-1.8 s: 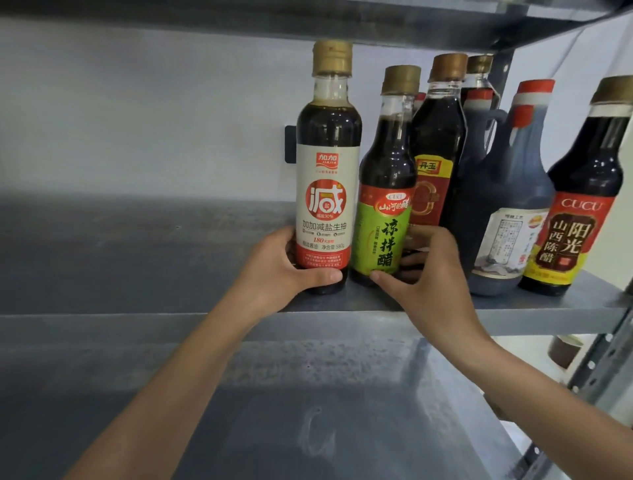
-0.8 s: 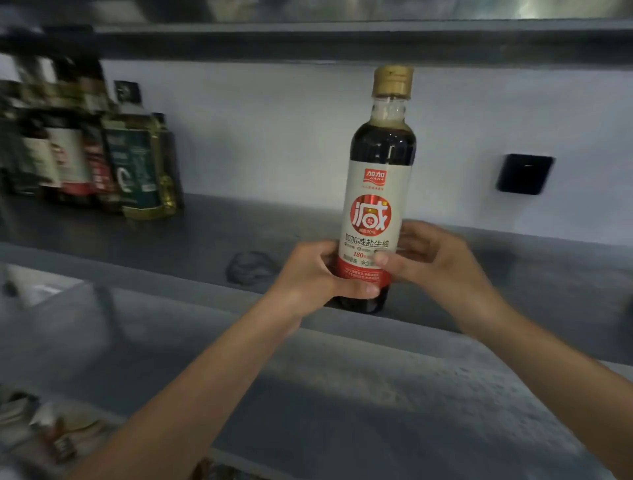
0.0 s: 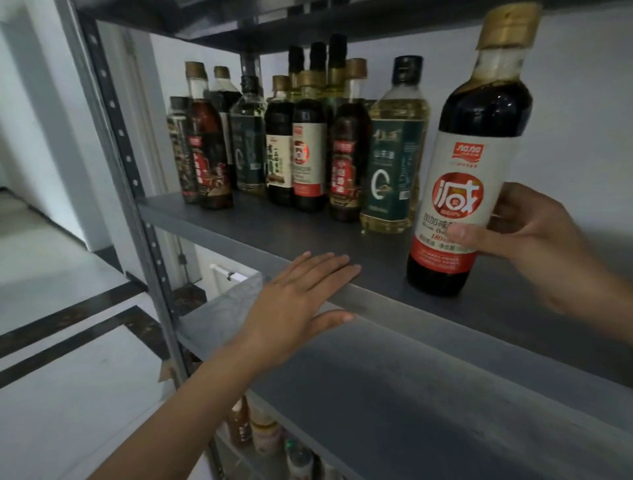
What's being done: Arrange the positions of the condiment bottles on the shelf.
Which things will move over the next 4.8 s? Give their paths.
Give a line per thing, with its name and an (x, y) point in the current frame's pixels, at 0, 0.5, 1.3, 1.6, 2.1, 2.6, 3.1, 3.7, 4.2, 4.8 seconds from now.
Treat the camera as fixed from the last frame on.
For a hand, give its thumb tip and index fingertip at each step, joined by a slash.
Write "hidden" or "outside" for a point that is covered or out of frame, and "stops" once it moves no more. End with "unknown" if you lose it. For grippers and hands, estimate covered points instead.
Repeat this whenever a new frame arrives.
soy sauce bottle with white and red label: (467, 168) (282, 150) (238, 147) (234, 146) (241, 158) hidden hidden hidden hidden hidden
left hand: (354, 309)/(353, 268) (246, 246)/(253, 226) (213, 232)/(223, 220) (219, 235)/(226, 223) (364, 306)/(376, 274) unknown
right hand: (451, 237)/(454, 190) (280, 196)/(295, 167) (234, 183)/(260, 158) (238, 199)/(261, 183) (391, 316)/(451, 303) unknown

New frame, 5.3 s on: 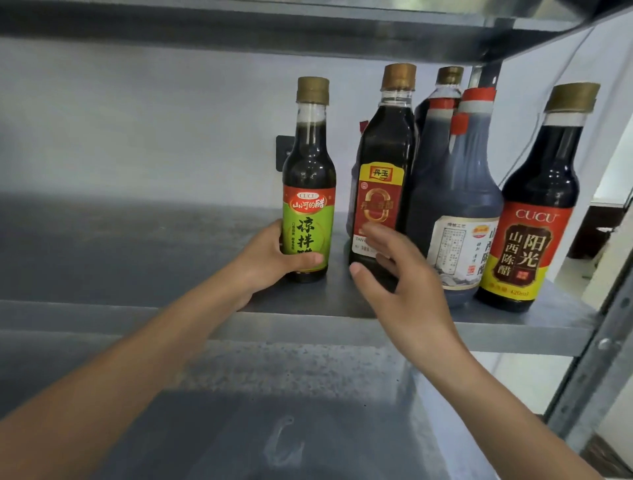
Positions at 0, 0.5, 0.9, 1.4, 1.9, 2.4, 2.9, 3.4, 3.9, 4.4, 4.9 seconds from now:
vinegar bottle with green label: (309, 193) (288, 187) (245, 181) (202, 177) (156, 175) (129, 174) (124, 173) stops
square vinegar bottle with maroon and yellow label: (384, 183) (379, 177) (351, 180) (278, 173) (249, 168) (187, 165) (181, 166) stops
small bottle with black cap: hidden hidden hidden (307, 236) (307, 236) (307, 236) (296, 233) (255, 213) (242, 212) (238, 210) (235, 211)
left hand: (326, 258)/(311, 227) (303, 251)/(289, 209) (260, 240)/(251, 204) (215, 238)/(219, 202) (173, 239)/(180, 202) (148, 235)/(155, 200) stops
right hand: (348, 263)/(359, 219) (346, 147)/(405, 81) (322, 174)/(357, 156) (260, 178)/(280, 171) (238, 240)/(253, 213) (187, 229)/(207, 206) (309, 246)/(321, 227) (265, 218)/(278, 212) (248, 248)/(260, 217) (239, 237)/(262, 212) (245, 246)/(255, 221)

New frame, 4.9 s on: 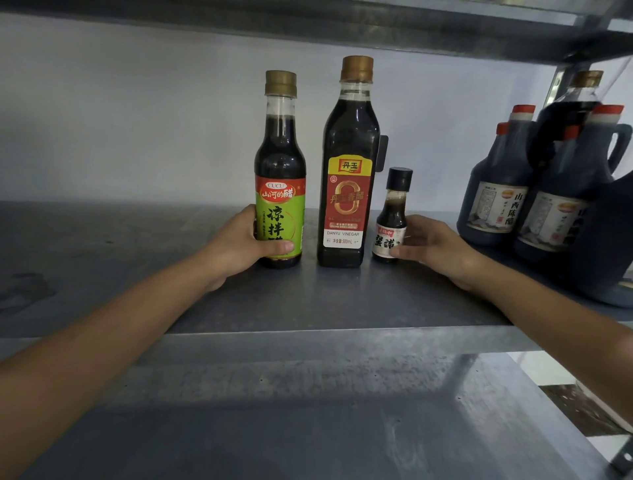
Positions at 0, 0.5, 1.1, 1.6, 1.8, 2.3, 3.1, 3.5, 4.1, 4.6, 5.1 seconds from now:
gray vinegar jug with red caps: (605, 242) (605, 242) (605, 242) (605, 242) (612, 222) (532, 216) (386, 209) (449, 208) (500, 206) (501, 210) (403, 215)
gray vinegar jug with red caps: (569, 196) (569, 196) (569, 196) (569, 196) (569, 196) (569, 196) (569, 196) (569, 196) (578, 196) (579, 207) (501, 217)
left hand: (296, 243)/(284, 210) (297, 244)/(283, 216) (402, 310)/(392, 321) outside/(567, 273) outside/(580, 242) (568, 285)/(544, 240) (414, 285)/(404, 232) (489, 286)/(460, 229) (530, 272)/(500, 224) (522, 285)/(509, 233) (417, 299)/(415, 241)
right hand: (389, 253)/(387, 226) (388, 256)/(387, 225) (586, 337)/(540, 302) outside outside (583, 285)/(588, 257) (430, 292)/(422, 263) (494, 286)/(484, 260) (524, 235)/(604, 186) (535, 255)/(551, 216) (493, 308)/(467, 224)

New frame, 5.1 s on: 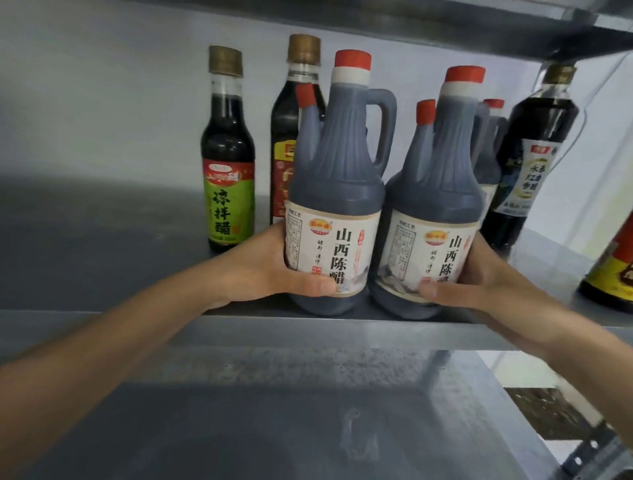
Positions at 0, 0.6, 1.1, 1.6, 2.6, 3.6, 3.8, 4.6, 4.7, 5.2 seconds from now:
gray vinegar jug with red caps: (334, 203) (226, 185) (226, 183) (223, 184) (200, 191) stops
gray vinegar jug with red caps: (431, 210) (314, 196) (307, 191) (312, 192) (307, 199) stops
CUCU vinegar bottle with red and yellow label: (615, 267) (615, 267) (615, 267) (615, 267) (615, 267) (599, 214) (546, 207) hidden hidden hidden
left hand: (342, 290)/(352, 231) (228, 279)/(242, 223) (223, 270)/(239, 220) (221, 263)/(225, 228) (491, 346)/(478, 312) (620, 188)/(590, 121) (604, 113)/(583, 58) unknown
right hand: (417, 303)/(416, 218) (290, 296)/(298, 233) (279, 279)/(293, 221) (290, 278)/(304, 228) (545, 363)/(529, 313) (558, 275)/(562, 240) (512, 272)/(522, 236) unknown

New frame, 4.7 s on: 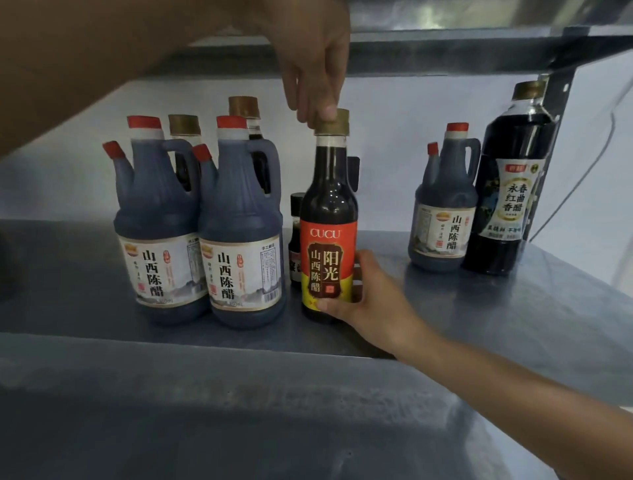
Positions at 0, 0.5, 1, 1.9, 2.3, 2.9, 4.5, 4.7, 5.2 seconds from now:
gray vinegar jug with red caps: (444, 206) (444, 206) hidden hidden hidden hidden (405, 236) (405, 236) (367, 236)
CUCU vinegar bottle with red and yellow label: hidden hidden hidden hidden hidden hidden (350, 211) (350, 211) (373, 223)

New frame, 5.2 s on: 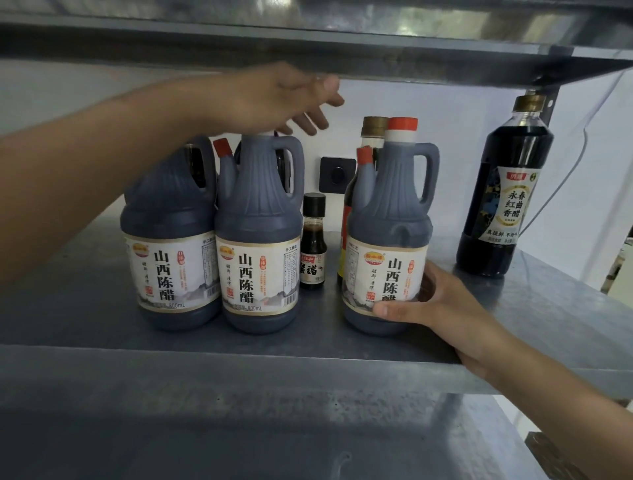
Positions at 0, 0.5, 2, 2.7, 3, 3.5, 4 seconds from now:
gray vinegar jug with red caps: (388, 240) (346, 236) stops
tall dark vinegar bottle with gold cap: (508, 193) (508, 193) (512, 192) (498, 200) (491, 207) (477, 214) (452, 212)
left hand: (338, 83)/(341, 105) (352, 116)/(326, 145) (386, 193)/(405, 170) (382, 196)/(404, 175) (383, 197)/(403, 174) (385, 197)/(405, 175) (389, 190)/(409, 144)
right hand: (372, 314)/(381, 261) (330, 308)/(345, 256) (477, 249)/(492, 232) (462, 262)/(474, 241) (455, 293)/(454, 255) (444, 311)/(444, 264) (426, 312)/(430, 268)

